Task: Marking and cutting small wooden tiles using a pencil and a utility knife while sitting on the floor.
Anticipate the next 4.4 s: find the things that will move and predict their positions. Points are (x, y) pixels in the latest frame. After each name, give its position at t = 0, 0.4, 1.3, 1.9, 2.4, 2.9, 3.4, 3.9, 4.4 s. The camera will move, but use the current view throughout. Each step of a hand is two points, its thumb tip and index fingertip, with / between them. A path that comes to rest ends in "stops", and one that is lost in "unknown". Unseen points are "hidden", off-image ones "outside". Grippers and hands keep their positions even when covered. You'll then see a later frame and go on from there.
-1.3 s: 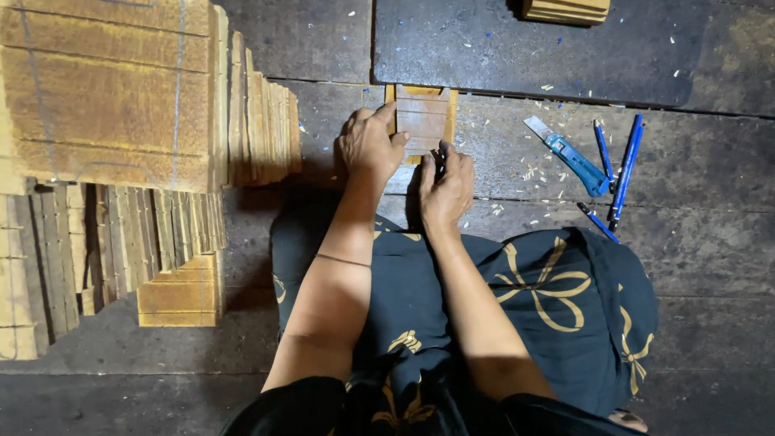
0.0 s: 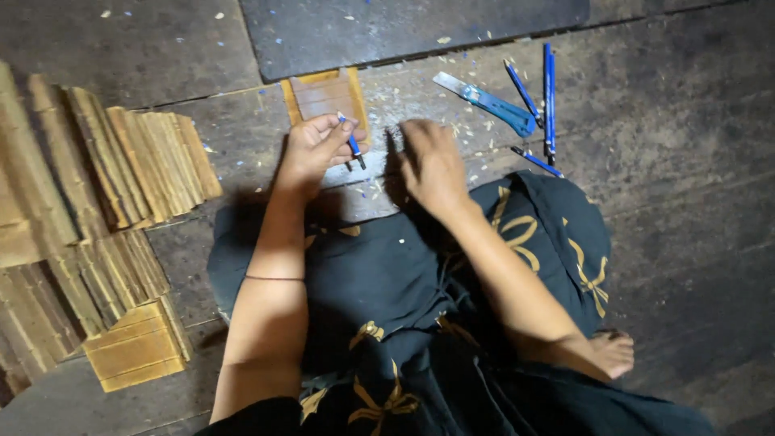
short blue pencil: (352, 143) (353, 152) (352, 167) (350, 174) (358, 168) (357, 171) (352, 175) (354, 177) (358, 159)
blue utility knife: (490, 104) (477, 103) (389, 163) (400, 163) (466, 130) (396, 158) (405, 161) (415, 159) (421, 145)
left hand: (352, 124)/(356, 126) (355, 135)/(361, 131) (364, 148)/(368, 137) (368, 159)/(374, 146) (364, 169)/(372, 154) (368, 156)/(374, 142) (366, 163)/(375, 153) (367, 161)/(375, 147) (361, 152)/(370, 138)
right hand: (403, 159)/(402, 126) (477, 119)/(481, 89) (368, 156)/(364, 120) (371, 154)/(362, 127) (448, 108)/(440, 87) (371, 154)/(361, 123) (372, 157)/(359, 132) (380, 156)/(365, 132) (395, 136)/(393, 103)

